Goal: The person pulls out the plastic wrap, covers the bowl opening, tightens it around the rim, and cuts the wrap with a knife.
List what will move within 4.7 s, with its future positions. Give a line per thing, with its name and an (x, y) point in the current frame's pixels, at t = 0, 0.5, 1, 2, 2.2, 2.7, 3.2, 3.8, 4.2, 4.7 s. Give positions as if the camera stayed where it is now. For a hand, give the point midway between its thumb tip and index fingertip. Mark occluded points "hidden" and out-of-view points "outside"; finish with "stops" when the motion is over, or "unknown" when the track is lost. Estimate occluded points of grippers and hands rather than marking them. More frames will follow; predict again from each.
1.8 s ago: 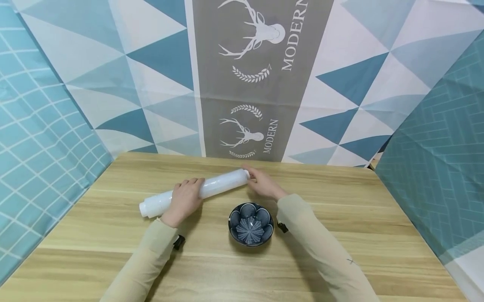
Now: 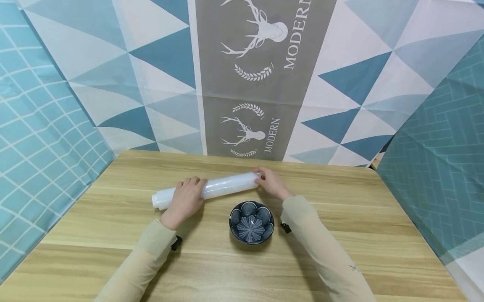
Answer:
roll of plastic wrap: (207, 190) (213, 190) (219, 190) (226, 192) (228, 193) (233, 195) (237, 196) (245, 197) stops
left hand: (198, 190) (204, 188) (209, 189) (216, 191) (218, 191) (221, 191) (220, 196) (221, 202) (223, 200) (222, 194)
right hand: (249, 177) (255, 180) (260, 183) (270, 189) (272, 191) (276, 194) (281, 196) (289, 199) (294, 197) (290, 194)

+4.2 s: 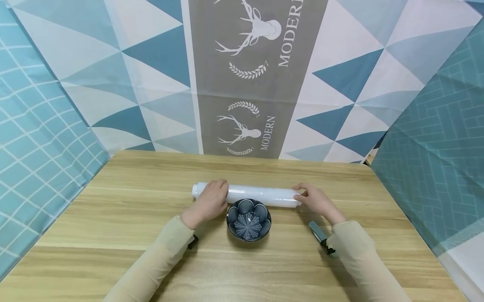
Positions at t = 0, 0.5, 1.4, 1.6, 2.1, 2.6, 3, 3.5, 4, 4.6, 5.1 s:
right hand: (291, 194) (286, 191) (280, 192) (280, 193) (279, 195) (279, 196) (280, 197) (282, 197) (282, 195) (283, 194) (286, 193)

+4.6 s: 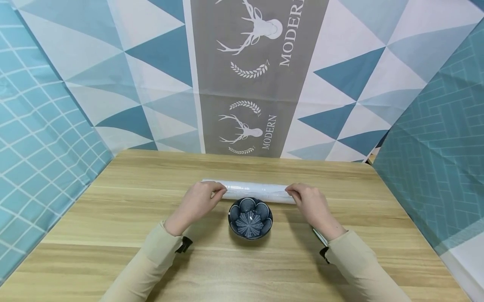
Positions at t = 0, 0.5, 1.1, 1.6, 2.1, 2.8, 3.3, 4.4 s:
left hand: (221, 192) (220, 192) (219, 191) (219, 192) (218, 193) (219, 201) (219, 215) (218, 236)
right hand: (285, 192) (287, 191) (290, 190) (293, 190) (295, 190) (298, 198) (298, 213) (292, 237)

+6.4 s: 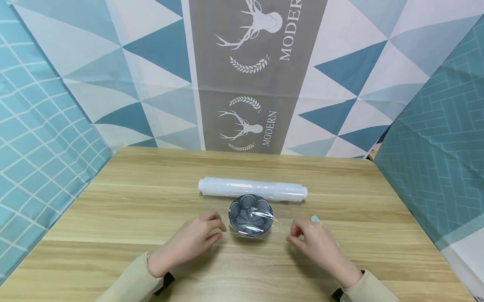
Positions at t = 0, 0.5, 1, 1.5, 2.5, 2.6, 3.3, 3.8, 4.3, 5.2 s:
left hand: (218, 235) (220, 227) (219, 228) (221, 227) (223, 226) (223, 226) (224, 224) (217, 219) (220, 220) (224, 216)
right hand: (287, 240) (284, 230) (277, 230) (273, 228) (269, 221) (269, 220) (268, 218) (273, 219) (270, 228) (270, 217)

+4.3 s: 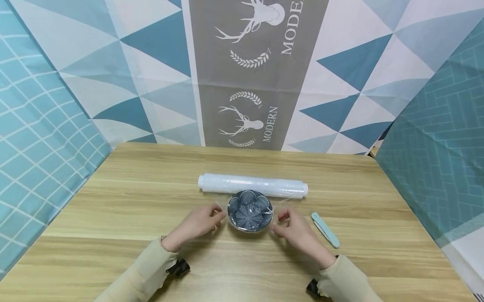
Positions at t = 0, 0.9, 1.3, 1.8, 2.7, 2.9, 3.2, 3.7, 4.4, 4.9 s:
left hand: (220, 216) (224, 213) (220, 208) (224, 209) (222, 220) (223, 221) (223, 223) (225, 225) (237, 214) (238, 216)
right hand: (271, 224) (270, 214) (276, 212) (270, 209) (269, 220) (269, 220) (269, 220) (269, 221) (277, 197) (267, 179)

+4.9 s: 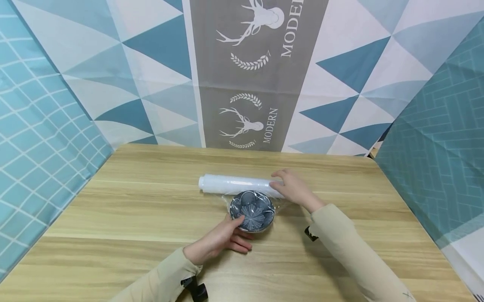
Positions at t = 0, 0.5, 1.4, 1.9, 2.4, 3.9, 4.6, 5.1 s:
roll of plastic wrap: (253, 185) (253, 186) (260, 189) (261, 191) (266, 194) (275, 215) (274, 222) (273, 222)
dark blue patterned bowl: (252, 212) (251, 213) (250, 214) (249, 215) (246, 216) (234, 207) stops
left hand: (239, 216) (237, 216) (235, 217) (233, 220) (228, 221) (214, 197) stops
right hand: (267, 179) (265, 183) (273, 193) (274, 192) (278, 199) (277, 225) (275, 233) (281, 229)

